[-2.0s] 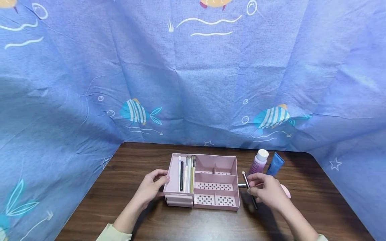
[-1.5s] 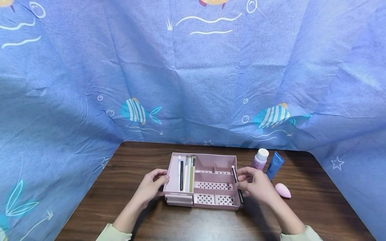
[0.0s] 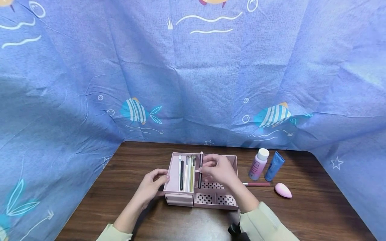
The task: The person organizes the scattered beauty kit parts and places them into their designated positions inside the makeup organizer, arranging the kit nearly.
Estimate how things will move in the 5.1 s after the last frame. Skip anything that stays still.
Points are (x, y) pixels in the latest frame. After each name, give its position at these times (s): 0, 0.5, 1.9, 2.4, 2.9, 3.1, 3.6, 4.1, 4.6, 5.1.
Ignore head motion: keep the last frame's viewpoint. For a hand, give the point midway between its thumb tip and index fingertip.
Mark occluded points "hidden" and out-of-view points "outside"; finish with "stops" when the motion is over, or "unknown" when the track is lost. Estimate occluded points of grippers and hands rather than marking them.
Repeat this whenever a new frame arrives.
black makeup brush: (200, 170) (192, 169) (184, 174) stops
right hand: (201, 167) (192, 165) (182, 171) (182, 170) (188, 170) (194, 172) (211, 175) (224, 177) (234, 179) (244, 182)

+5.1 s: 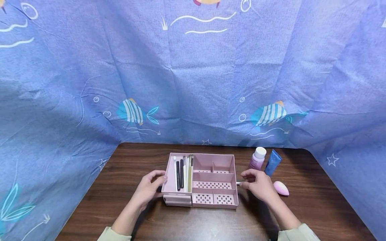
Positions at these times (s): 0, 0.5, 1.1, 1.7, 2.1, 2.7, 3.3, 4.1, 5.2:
red-handled makeup brush: (245, 183) (251, 182) (251, 184) (252, 187) (252, 187) (251, 188) (251, 183) (242, 172) (219, 179)
right hand: (242, 182) (245, 184) (247, 185) (247, 188) (247, 190) (246, 188) (246, 182) (239, 172) (212, 179)

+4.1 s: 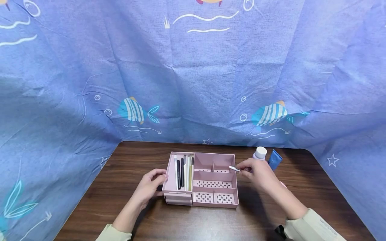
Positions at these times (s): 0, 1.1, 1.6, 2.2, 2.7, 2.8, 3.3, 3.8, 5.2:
red-handled makeup brush: (242, 172) (222, 179) (219, 183) (217, 186) (212, 188) stops
right hand: (239, 172) (213, 178) (209, 182) (211, 183) (215, 181) (216, 181) (226, 182) (241, 183) (279, 185)

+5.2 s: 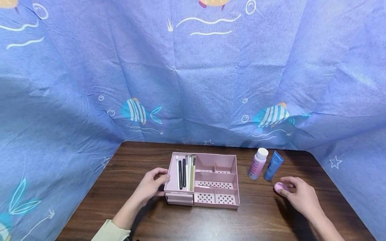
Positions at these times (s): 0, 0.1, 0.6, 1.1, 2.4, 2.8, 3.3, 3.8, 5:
pink makeup sponge: (282, 189) (282, 189) (282, 190) (279, 190) (249, 180) (236, 185) (217, 189) (209, 194) (205, 196)
right hand: (280, 186) (281, 187) (284, 191) (279, 190) (251, 180) (236, 185) (218, 191) (209, 196) (213, 194)

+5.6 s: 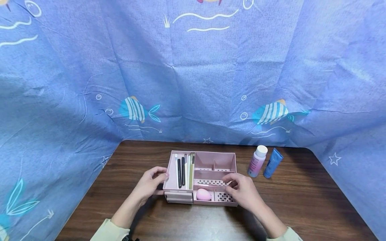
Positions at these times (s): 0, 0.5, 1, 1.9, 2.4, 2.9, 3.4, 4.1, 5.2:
blue cosmetic tube: (273, 163) (273, 163) (273, 163) (273, 163) (274, 163) (276, 163) (278, 161) (262, 155) (216, 150)
right hand: (224, 186) (237, 182) (256, 177) (278, 169) (278, 165) (280, 167) (282, 166) (265, 157) (219, 151)

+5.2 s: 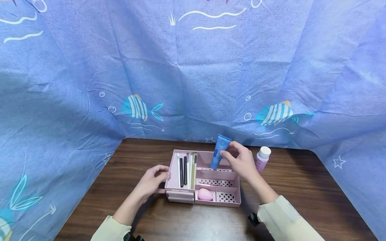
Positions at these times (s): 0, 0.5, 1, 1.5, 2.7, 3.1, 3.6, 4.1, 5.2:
blue cosmetic tube: (220, 151) (213, 157) (209, 161) stops
right hand: (222, 151) (215, 157) (210, 161) (212, 161) (234, 163) (246, 166) (260, 166) (267, 161) (264, 156)

